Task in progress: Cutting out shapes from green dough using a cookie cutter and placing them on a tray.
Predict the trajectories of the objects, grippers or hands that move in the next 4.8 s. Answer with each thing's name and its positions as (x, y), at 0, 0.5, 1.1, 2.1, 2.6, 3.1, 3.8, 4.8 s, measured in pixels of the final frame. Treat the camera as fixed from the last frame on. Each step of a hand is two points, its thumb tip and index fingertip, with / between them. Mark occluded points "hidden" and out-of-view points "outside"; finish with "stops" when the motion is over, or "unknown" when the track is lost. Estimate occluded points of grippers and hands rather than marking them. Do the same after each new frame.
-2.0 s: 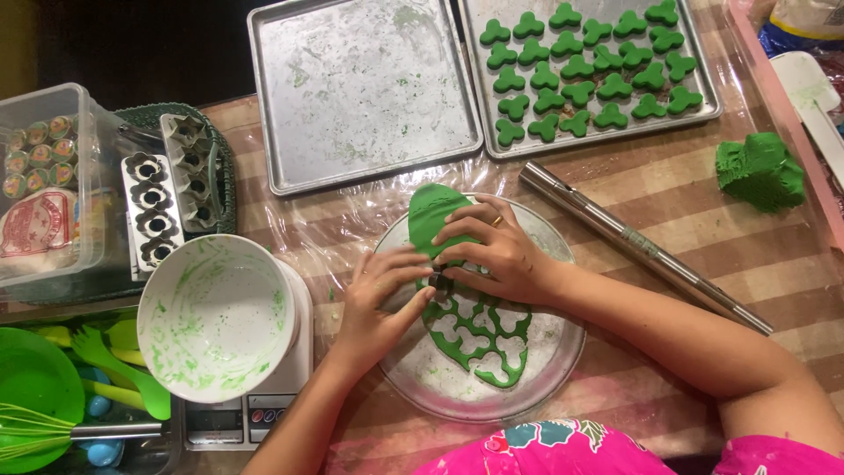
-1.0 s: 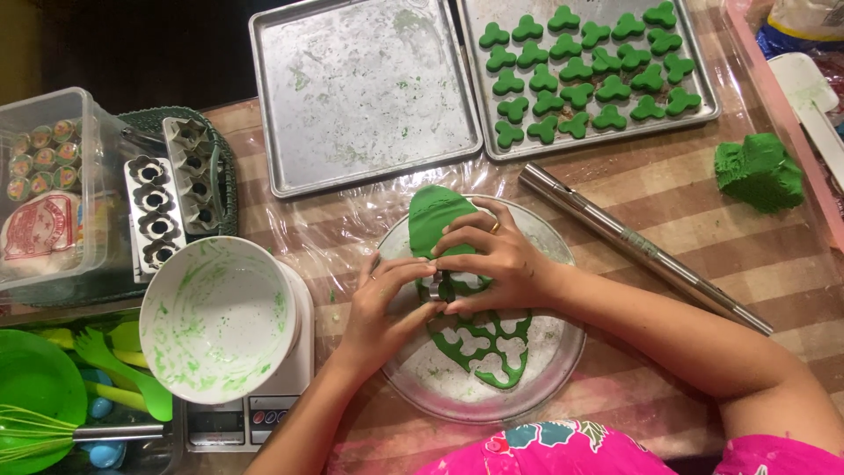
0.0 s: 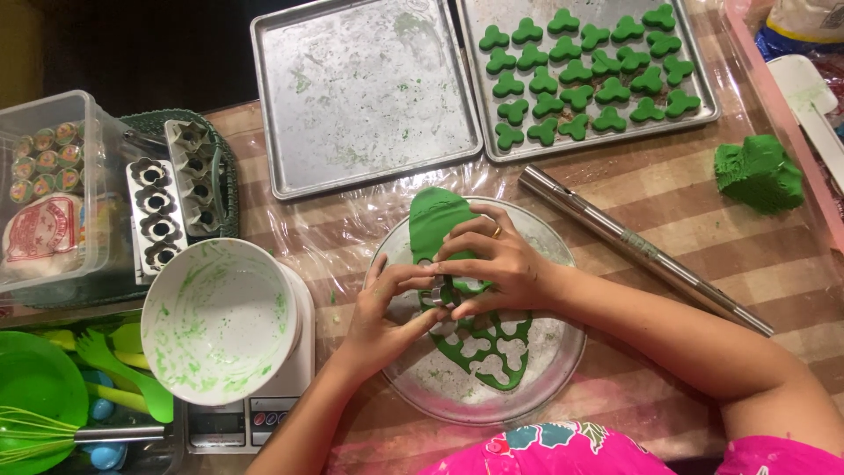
small metal cookie cutter: (439, 293) (446, 286) (443, 253) (427, 264) stops
green three-lobed dough cutout: hidden hidden (420, 262) (442, 299) (444, 291) (429, 294) (433, 291) (444, 259)
left hand: (444, 314)/(433, 274) (434, 302)/(431, 264) (413, 279)/(410, 257) (441, 304)/(431, 294) (435, 300)/(429, 291) (435, 298)/(430, 285) (431, 294)/(432, 272) (416, 291)/(417, 270)
right hand: (450, 318)/(434, 272) (446, 314)/(440, 264) (438, 275)/(443, 236) (440, 303)/(443, 292) (438, 297)/(441, 285) (439, 297)/(440, 287) (443, 290)/(439, 273) (456, 266)/(456, 252)

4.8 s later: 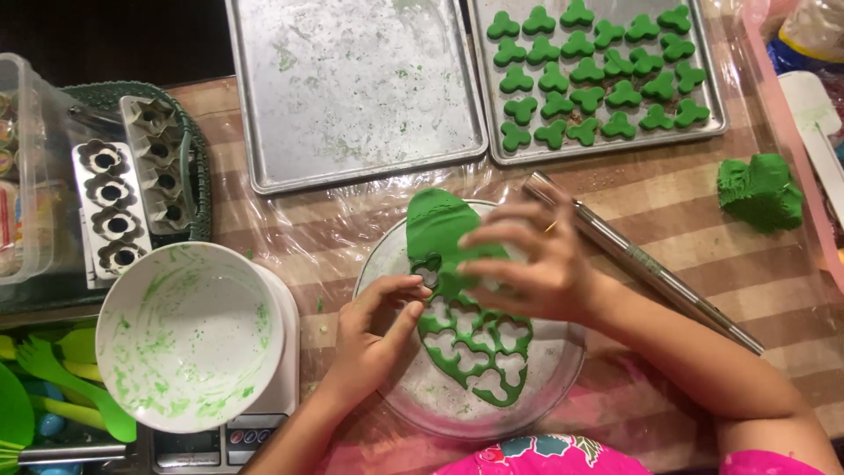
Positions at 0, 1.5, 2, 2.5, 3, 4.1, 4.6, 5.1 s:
small metal cookie cutter: (425, 269) (425, 269) (426, 266) (436, 271) (442, 261) hidden (384, 282) (403, 290)
green three-lobed dough cutout: (458, 280) (612, 8) stops
rolled green dough sheet: (455, 267) (455, 267) (455, 267) (455, 267) (455, 267) (465, 266) (480, 331) outside
left hand: (418, 307)/(420, 283) (424, 310)/(431, 297) (426, 306)/(420, 274) (427, 310)/(432, 279) (423, 298)/(405, 258) (462, 309)/(464, 278) (382, 297)/(382, 291) (396, 308)/(403, 302)
right hand: (465, 282)/(467, 270) (617, 20)/(628, 7) (525, 145)/(524, 102) (437, 290)/(435, 256) (505, 269)/(502, 237) (440, 229)/(435, 185) (504, 344)/(493, 332) outside

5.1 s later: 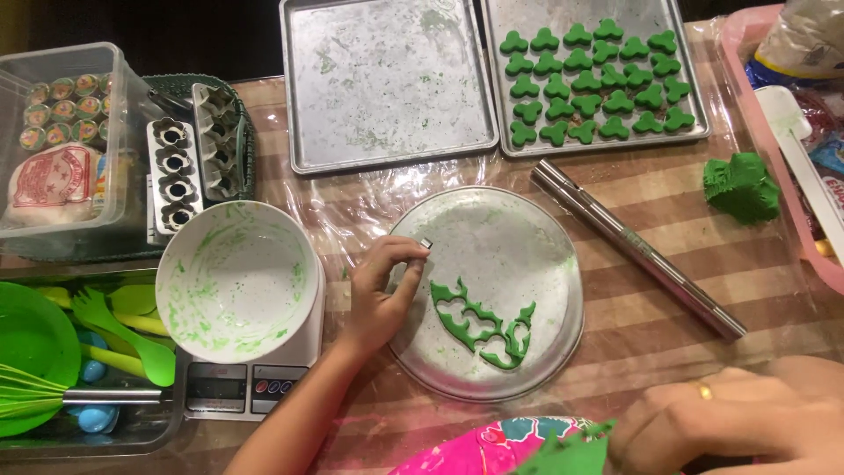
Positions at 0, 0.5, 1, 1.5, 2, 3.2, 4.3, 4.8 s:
rolled green dough sheet: (570, 453) (536, 345) (504, 295) (506, 297) (508, 281) stops
right hand: outside (538, 305)/(533, 297) (482, 242)/(478, 222) (488, 246)/(484, 234) (495, 223)/(494, 208) (492, 227)/(487, 223) stops

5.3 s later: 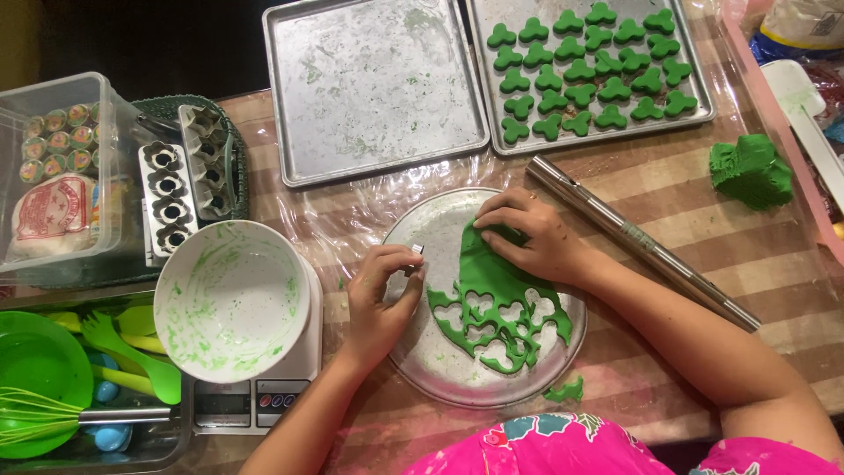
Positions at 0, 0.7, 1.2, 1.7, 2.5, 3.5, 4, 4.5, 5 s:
rolled green dough sheet: (505, 286) (505, 286) (505, 286) (505, 286) (502, 285) (585, 281) (602, 280) stops
lacy green dough scrap: (456, 332) (456, 332) (456, 332) (456, 332) (456, 332) (493, 330) (501, 329) (474, 316) (438, 299)
round metal pan: (477, 298) (477, 298) (477, 298) (477, 298) (477, 298) (477, 298) (477, 298) (477, 298) (450, 286)
left hand: (419, 269)/(419, 260) (418, 269)/(420, 260) (415, 269)/(420, 261) (411, 269)/(420, 260) (453, 300)/(461, 282) (484, 329)/(470, 301) (507, 356)/(491, 309) (516, 345)/(499, 321) (506, 332)/(504, 300)
right hand: (483, 234)/(477, 228) (483, 233)/(476, 228) (483, 233)/(476, 228) (484, 233)/(476, 229) (484, 246)/(476, 213) (639, 309)/(637, 251) (655, 298)/(668, 243) (646, 293)/(657, 237) (655, 300)/(675, 246)

